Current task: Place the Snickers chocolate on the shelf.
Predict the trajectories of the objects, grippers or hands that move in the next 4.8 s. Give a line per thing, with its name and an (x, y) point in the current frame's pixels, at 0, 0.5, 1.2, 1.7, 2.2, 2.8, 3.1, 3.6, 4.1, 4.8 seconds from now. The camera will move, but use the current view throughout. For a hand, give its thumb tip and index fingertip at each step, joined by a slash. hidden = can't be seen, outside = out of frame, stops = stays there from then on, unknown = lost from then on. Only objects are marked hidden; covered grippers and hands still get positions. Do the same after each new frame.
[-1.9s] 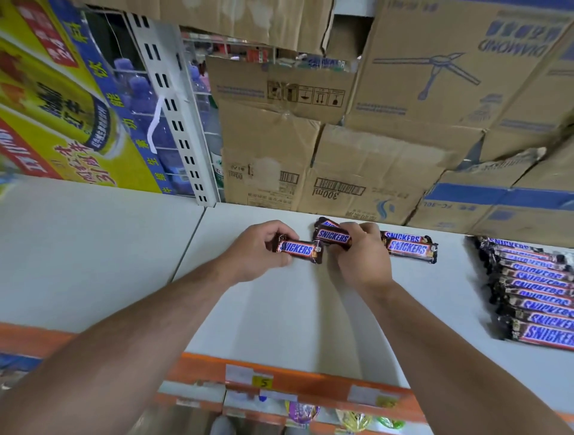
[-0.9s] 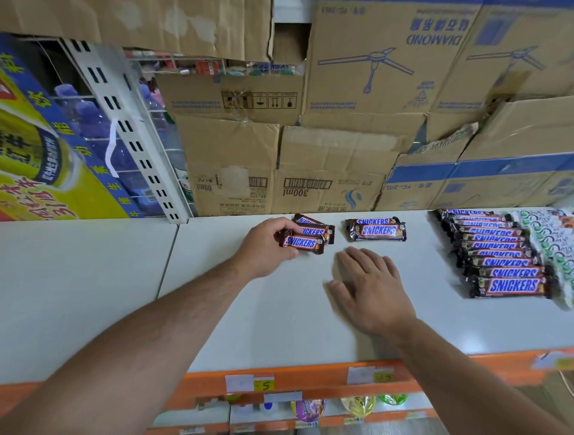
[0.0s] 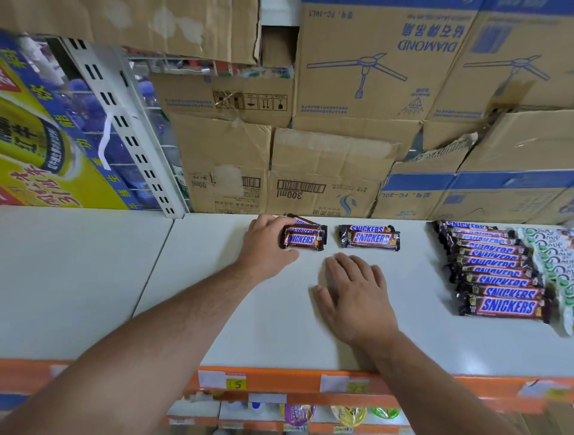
left hand: (298, 251)/(295, 221) (240, 281)/(231, 254) outside outside outside outside outside outside outside outside
right hand: (320, 285)/(331, 262) (279, 295)/(289, 279) outside outside outside outside outside outside outside outside

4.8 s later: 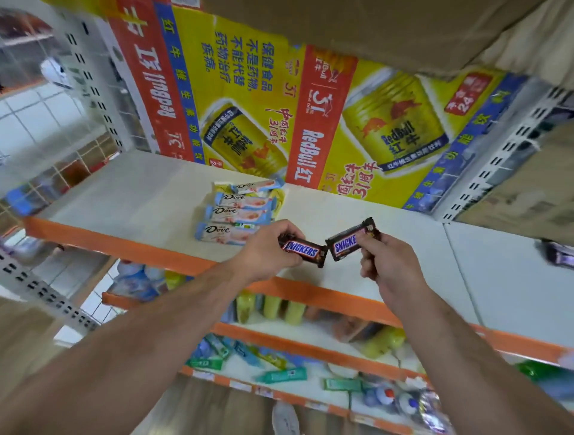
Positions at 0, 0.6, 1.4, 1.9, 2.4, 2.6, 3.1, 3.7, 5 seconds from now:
small Snickers bar: (303, 249) (423, 291) outside (573, 275) outside outside outside outside outside
small Snickers bar: (352, 239) (490, 301) outside outside outside stops
left hand: (298, 263)/(302, 243) (416, 308)/(427, 284) outside outside outside outside outside outside (573, 288)/(544, 267)
right hand: (356, 237)/(358, 246) (492, 311)/(489, 309) outside outside outside outside outside outside outside

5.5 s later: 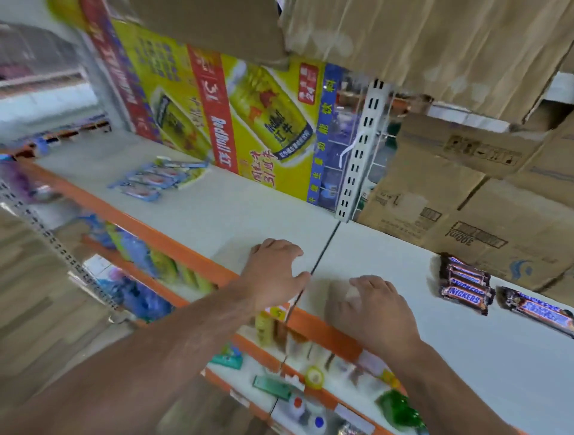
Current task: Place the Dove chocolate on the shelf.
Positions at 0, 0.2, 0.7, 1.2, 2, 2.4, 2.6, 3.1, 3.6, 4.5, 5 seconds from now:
blue and pink Dove bar: (135, 191) (135, 191) (135, 191) (135, 191) (141, 191) (187, 209) (212, 221) (289, 255) (336, 259) (357, 251) (357, 247)
blue and pink Dove bar: (152, 180) (152, 180) (152, 180) (152, 180) (149, 176) (200, 190) (230, 207) (328, 249) (377, 255) (377, 241) (376, 241)
left hand: (309, 270)/(304, 249) (243, 250)/(243, 231) (160, 216)/(160, 203) (132, 184)/(136, 182) (132, 188)/(130, 181) (179, 202)/(179, 195) (203, 211)/(204, 206) (276, 245)/(278, 239) (322, 250)/(326, 243) (342, 243)/(345, 237) (343, 242)/(347, 234)
right hand: (340, 301)/(346, 289) (275, 273)/(283, 254) (181, 221)/(192, 206) (160, 185)/(169, 179) (154, 180)/(159, 178) (210, 204)/(207, 198) (240, 225)/(238, 218) (337, 262)/(341, 264) (385, 269)/(390, 272) (393, 254)/(397, 241) (393, 254)/(396, 243)

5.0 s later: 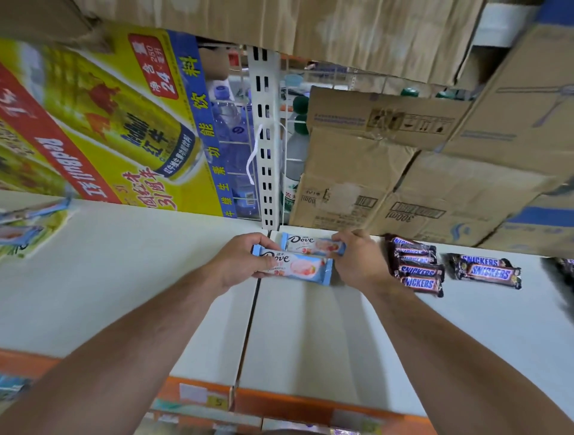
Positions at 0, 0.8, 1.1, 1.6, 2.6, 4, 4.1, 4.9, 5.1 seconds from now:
blue and pink Dove bar: (293, 265) (312, 265) (317, 255) stops
blue and pink Dove bar: (13, 235) (13, 235) (13, 235) (13, 235) (13, 235) (14, 234) (21, 232) (57, 250) (70, 264)
blue and pink Dove bar: (34, 212) (34, 212) (34, 212) (34, 212) (34, 212) (28, 213) (39, 215) (67, 219) (72, 238)
left hand: (275, 264)/(277, 254) (299, 273)/(298, 250) (305, 262)/(302, 242) (299, 274)/(280, 246) (43, 324)/(50, 298) outside outside/(0, 225) (26, 247)/(22, 233) (38, 263)/(39, 248)
right hand: (334, 254)/(334, 238) (342, 309)/(349, 285) (341, 308)/(349, 285) (342, 309)/(348, 290) (102, 324)/(118, 290) (14, 218)/(42, 220) (26, 219)/(48, 213) (68, 227)/(62, 218) (74, 249)/(68, 238)

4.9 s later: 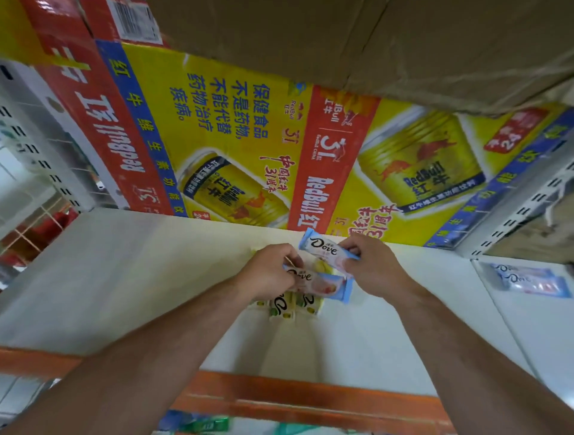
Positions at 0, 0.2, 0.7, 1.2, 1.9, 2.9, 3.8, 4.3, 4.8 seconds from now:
blue and pink Dove bar: (318, 283) (344, 297) (452, 337) (546, 365) (543, 321) outside (554, 303) (552, 304) (548, 303)
blue and pink Dove bar: (334, 253) (367, 272) (487, 329) outside (546, 302) (538, 289) stops
left hand: (303, 280)/(301, 267) (331, 297)/(329, 282) (430, 335)/(440, 322) (523, 354)/(538, 344) (520, 312)/(533, 303) (558, 312)/(564, 298) (548, 306)/(539, 291) (552, 308)/(537, 289) (546, 318)/(513, 284)
right hand: (341, 261)/(337, 253) (374, 283)/(372, 274) (502, 345)/(504, 335) outside (571, 311)/(567, 302) outside outside outside outside

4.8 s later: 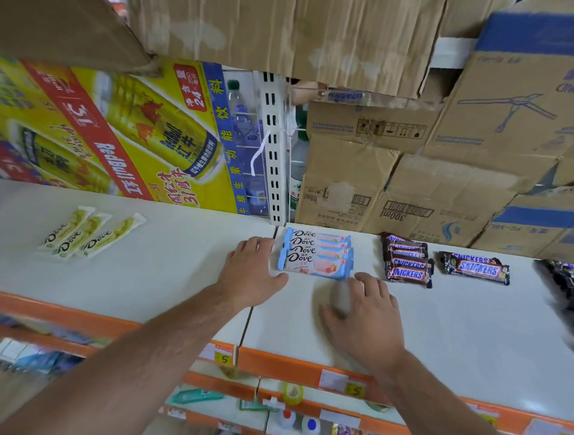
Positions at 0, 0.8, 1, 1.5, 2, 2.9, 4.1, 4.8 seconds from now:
yellow and white Dove bar: (82, 234) (82, 234) (82, 234) (88, 228) (109, 235) (224, 228) (228, 217) (228, 217)
yellow and white Dove bar: (112, 235) (112, 235) (112, 235) (106, 233) (129, 253) (206, 266) (225, 232) (224, 222)
left hand: (285, 272)/(271, 242) (146, 254)/(149, 236) (100, 245)/(105, 231) (64, 244)/(81, 234) (92, 244)/(90, 229) (206, 227)/(218, 219) (172, 237)/(183, 217) (174, 238)/(183, 218)
right hand: (326, 306)/(345, 287) (169, 271)/(179, 255) (122, 259)/(134, 245) (96, 254)/(100, 233) (131, 266)/(141, 250) (230, 268)/(218, 261) (242, 233)/(237, 227) (221, 246)/(231, 237)

